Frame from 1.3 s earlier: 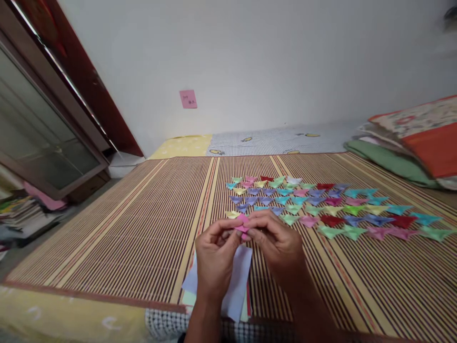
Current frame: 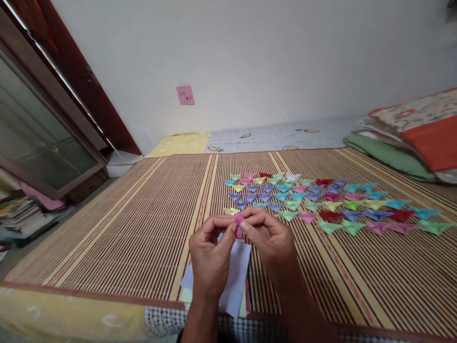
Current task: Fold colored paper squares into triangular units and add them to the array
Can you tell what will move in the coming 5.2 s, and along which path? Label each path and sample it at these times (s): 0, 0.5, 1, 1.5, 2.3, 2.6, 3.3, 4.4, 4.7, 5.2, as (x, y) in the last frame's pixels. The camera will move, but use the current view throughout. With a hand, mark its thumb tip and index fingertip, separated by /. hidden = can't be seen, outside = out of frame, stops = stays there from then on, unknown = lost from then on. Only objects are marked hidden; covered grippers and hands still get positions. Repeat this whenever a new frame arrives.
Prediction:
left hand: (239, 223)/(239, 224) (238, 221)/(237, 223) (239, 221)/(234, 223) (236, 220)/(230, 220) (240, 223)/(235, 223) (239, 221)/(235, 223) (240, 226)/(236, 231) (243, 227)/(240, 227) (241, 225)/(241, 219) (234, 220)/(235, 220)

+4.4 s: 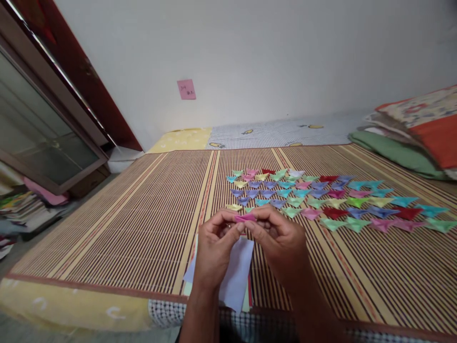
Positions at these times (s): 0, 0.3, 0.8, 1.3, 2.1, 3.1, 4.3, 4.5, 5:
left hand: (247, 223)/(244, 223) (245, 220)/(245, 215) (238, 216)/(239, 216) (242, 218)/(243, 213) (242, 217)/(238, 220) (242, 217)/(241, 225) (243, 220)/(240, 233) (244, 220)/(240, 234) (236, 216)/(239, 216)
right hand: (246, 219)/(245, 222) (250, 218)/(246, 224) (248, 218)/(244, 219) (248, 218)/(244, 220) (243, 216)/(244, 221) (243, 217)/(249, 217) (244, 222)/(246, 235) (245, 221)/(247, 236) (243, 223)/(243, 235)

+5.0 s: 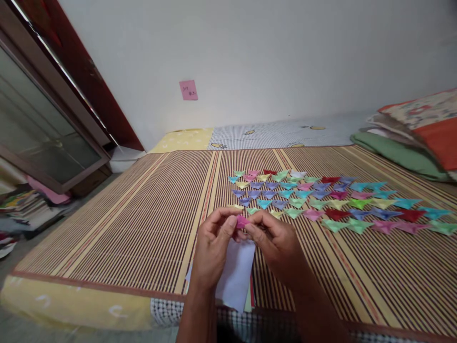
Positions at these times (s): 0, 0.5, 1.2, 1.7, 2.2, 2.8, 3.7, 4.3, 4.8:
pink folded origami paper: (241, 222) (241, 227) (248, 229) (246, 224) (251, 226) (261, 234) (250, 231) (252, 239) (251, 243)
left hand: (239, 217)/(242, 216) (244, 221)/(243, 224) (251, 222)/(251, 231) (244, 219)/(247, 222) (248, 226)/(255, 228) (257, 227)/(253, 223) (249, 223)/(250, 216) (247, 231)/(255, 236) (247, 229)/(253, 242)
right hand: (246, 223)/(245, 236) (249, 222)/(244, 235) (255, 218)/(252, 228) (263, 219)/(261, 224) (264, 221)/(261, 223) (273, 225)/(268, 229) (254, 231)/(249, 231) (256, 233)/(253, 242) (258, 236)/(253, 243)

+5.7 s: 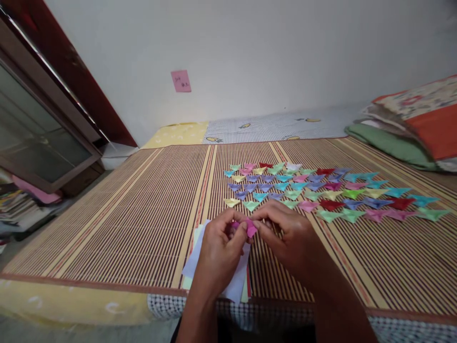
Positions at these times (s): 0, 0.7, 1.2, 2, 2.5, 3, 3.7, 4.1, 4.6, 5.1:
pink folded origami paper: (249, 228) (246, 227) (247, 220) (243, 222) (243, 221) (242, 223) (242, 218) (239, 224) (241, 223) (244, 221)
left hand: (250, 221)/(252, 230) (248, 222)/(251, 232) (240, 218)/(250, 226) (240, 219)/(246, 229) (240, 220)/(247, 228) (239, 220)/(244, 228) (243, 221)/(241, 208) (242, 214)/(240, 210) (242, 213)/(240, 208) (244, 214)/(244, 212)

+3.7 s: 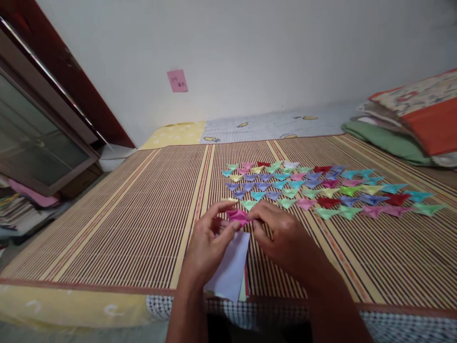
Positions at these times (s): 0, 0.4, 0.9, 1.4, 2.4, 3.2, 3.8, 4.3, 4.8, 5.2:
right hand: (258, 222)/(250, 227) (246, 225)/(241, 231) (248, 217)/(251, 224) (252, 216)/(247, 219) (250, 214)/(243, 214) (253, 215)/(245, 217) (252, 216)/(238, 216) (251, 213)/(243, 211) (251, 212)/(244, 215) (250, 213)/(243, 216)

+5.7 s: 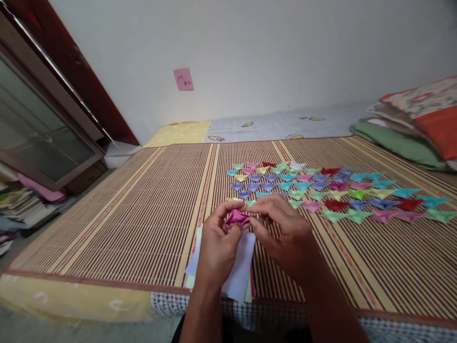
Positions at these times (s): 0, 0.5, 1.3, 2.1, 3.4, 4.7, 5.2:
pink folded origami paper: (238, 218) (234, 218) (244, 222) (247, 220) (245, 221) (244, 224) (246, 231)
left hand: (249, 220)/(245, 205) (243, 221)/(243, 203) (233, 209)/(233, 203) (245, 213)/(244, 205) (260, 222)/(254, 213) (252, 219)/(252, 216) (247, 214)/(250, 214)
right hand: (256, 217)/(247, 216) (252, 219)/(241, 218) (254, 214)/(246, 221) (260, 213)/(257, 209) (258, 214)/(250, 219) (254, 218)/(246, 223) (251, 218)/(246, 227)

